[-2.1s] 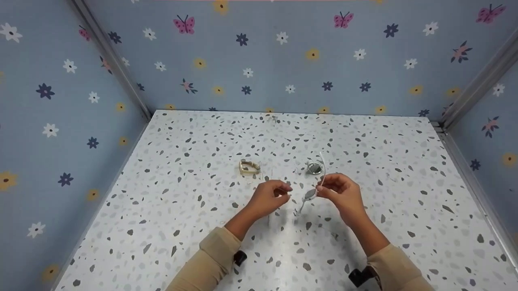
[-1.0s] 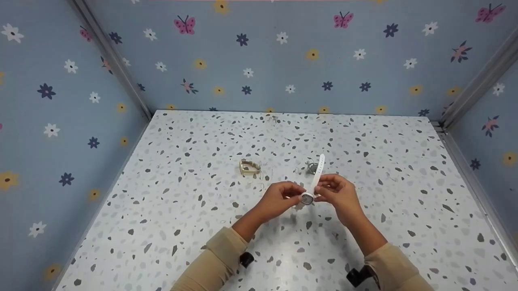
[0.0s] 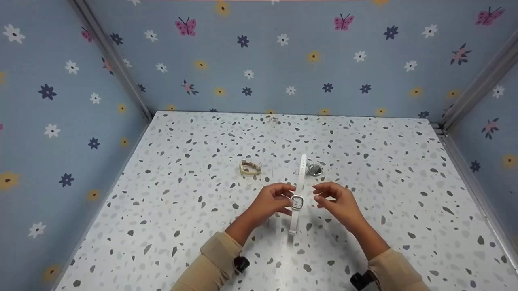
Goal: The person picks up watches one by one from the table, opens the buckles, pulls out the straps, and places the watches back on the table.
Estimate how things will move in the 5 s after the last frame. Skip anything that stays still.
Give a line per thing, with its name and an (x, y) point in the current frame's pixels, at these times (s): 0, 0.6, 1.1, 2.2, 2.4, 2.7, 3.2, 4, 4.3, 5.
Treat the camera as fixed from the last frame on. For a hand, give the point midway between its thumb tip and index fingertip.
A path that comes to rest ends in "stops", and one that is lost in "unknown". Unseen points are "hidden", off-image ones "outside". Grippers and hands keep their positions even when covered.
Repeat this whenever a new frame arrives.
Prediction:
white watch with square face: (297, 202) (289, 197) (289, 192) stops
left hand: (288, 193) (281, 188) (280, 183) (277, 181) (276, 182) (275, 184) (275, 185) (274, 184) (274, 183) (271, 181)
right hand: (309, 189) (323, 186) (329, 185) (331, 185) (330, 185) (328, 184) (326, 181) (320, 174) (319, 172) (317, 170)

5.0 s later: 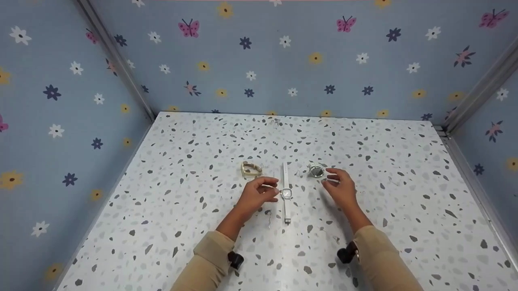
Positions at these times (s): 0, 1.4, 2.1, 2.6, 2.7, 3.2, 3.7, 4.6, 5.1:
pale green watch with dark round face: (317, 172) (315, 171) (315, 176) (312, 183) (312, 184) (310, 185) (310, 187) stops
left hand: (272, 183) (268, 178) (279, 176) (285, 176) (287, 177) (292, 180) (298, 183) stops
right hand: (318, 171) (312, 164) (310, 170) (309, 177) (308, 178) (308, 182) (305, 184) stops

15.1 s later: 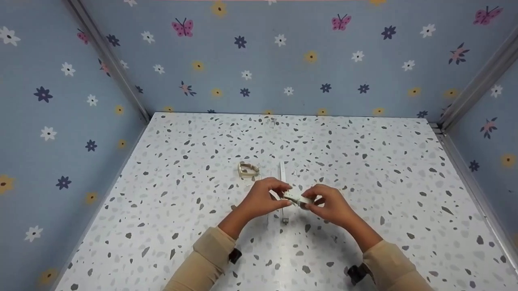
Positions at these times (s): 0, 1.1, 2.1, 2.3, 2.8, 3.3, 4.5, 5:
left hand: (286, 192) (277, 186) unknown

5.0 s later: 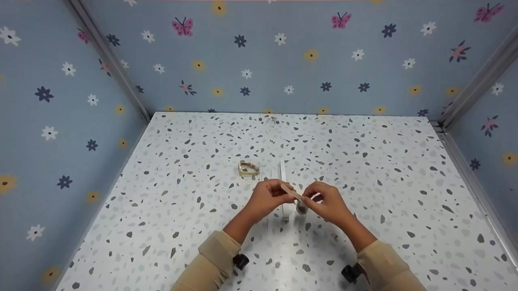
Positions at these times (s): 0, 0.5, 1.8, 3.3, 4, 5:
pale green watch with dark round face: (301, 206) (301, 205) (304, 194) (299, 198) (297, 204) (299, 206)

